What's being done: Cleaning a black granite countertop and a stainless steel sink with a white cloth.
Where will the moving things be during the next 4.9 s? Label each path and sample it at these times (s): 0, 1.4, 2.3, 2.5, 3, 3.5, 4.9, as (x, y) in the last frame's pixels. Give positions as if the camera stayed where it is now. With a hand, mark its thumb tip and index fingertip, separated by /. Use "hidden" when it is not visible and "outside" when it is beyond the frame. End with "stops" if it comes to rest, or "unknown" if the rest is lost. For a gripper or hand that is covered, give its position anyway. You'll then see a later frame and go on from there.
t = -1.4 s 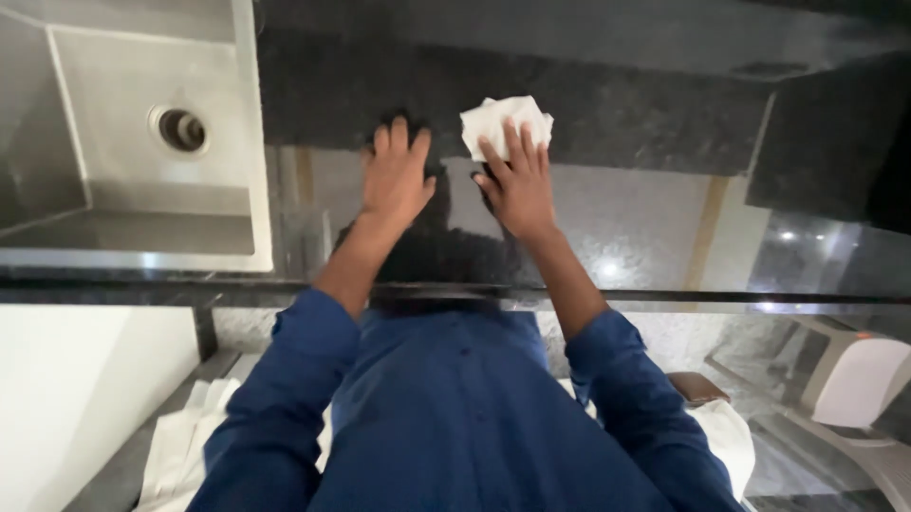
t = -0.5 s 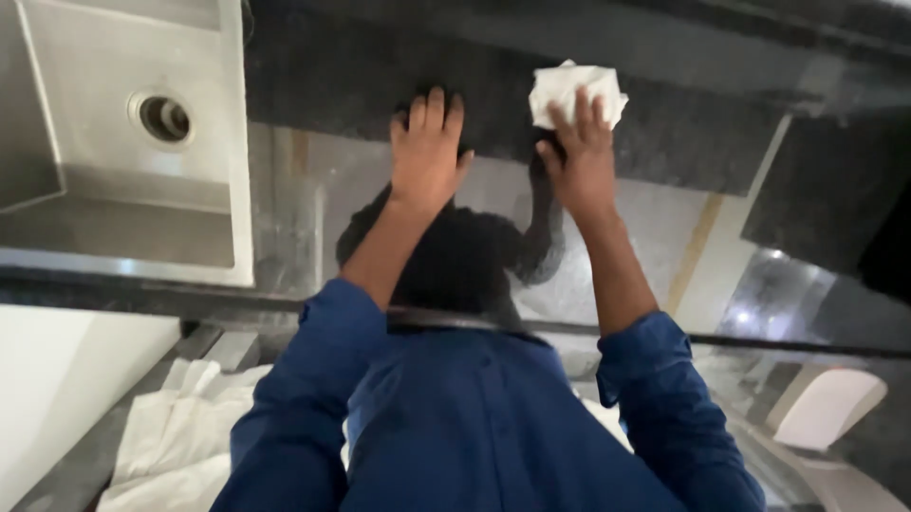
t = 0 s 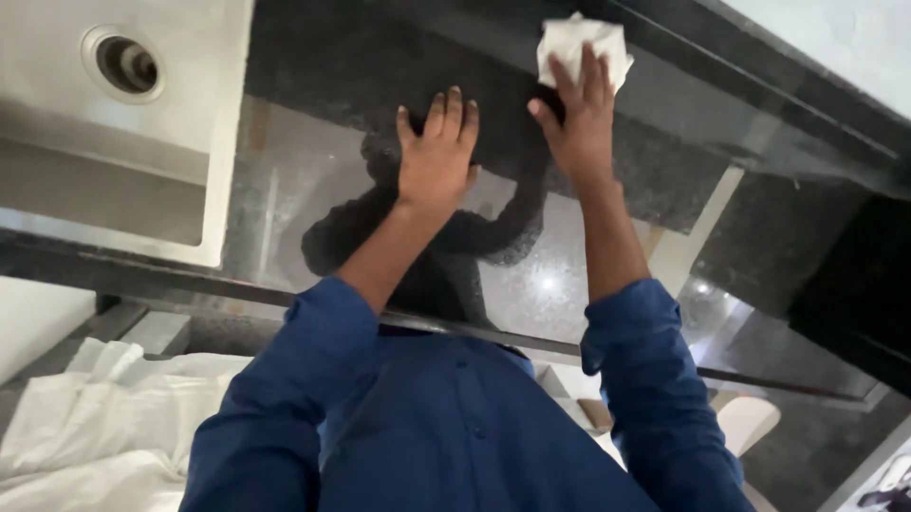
white cloth: (584, 53) (576, 300) (574, 306) (539, 280) (586, 302) (594, 277) (573, 235)
left hand: (474, 168)/(471, 103) (493, 314)/(496, 262) (473, 278)/(487, 246) (467, 285)/(482, 250) (481, 309)/(487, 260) (495, 312)/(502, 259) (477, 277)/(477, 231)
right hand: (533, 100)/(555, 54) (551, 319)/(555, 291) (554, 322)/(551, 297) (522, 303)/(509, 280) (566, 319)/(563, 298) (605, 287)/(588, 285) (566, 268)/(558, 241)

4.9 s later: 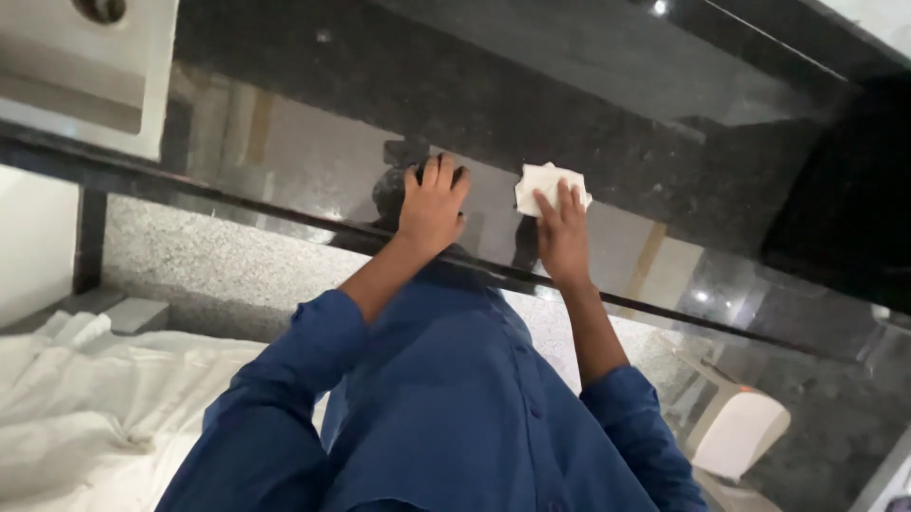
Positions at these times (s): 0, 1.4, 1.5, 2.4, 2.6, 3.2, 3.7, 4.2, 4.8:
white cloth: (552, 191) (542, 135) (546, 156) (496, 118) (521, 91) (524, 86) (566, 16) (516, 138) (540, 235)
left hand: (463, 218)/(466, 171) (446, 196)/(448, 127) (445, 195)/(448, 126) (439, 141)/(431, 73) (434, 134)/(427, 66) (429, 125)/(423, 61) (429, 125)/(425, 56) (471, 182)/(472, 128) (484, 242)/(500, 192)
right hand: (544, 223)/(539, 194) (498, 175)/(520, 132) (501, 196)/(530, 153) (456, 167)/(477, 119) (480, 137)/(505, 91) (490, 127)/(508, 85) (522, 53)/(551, 9) (484, 180)/(494, 142) (510, 264)/(518, 238)

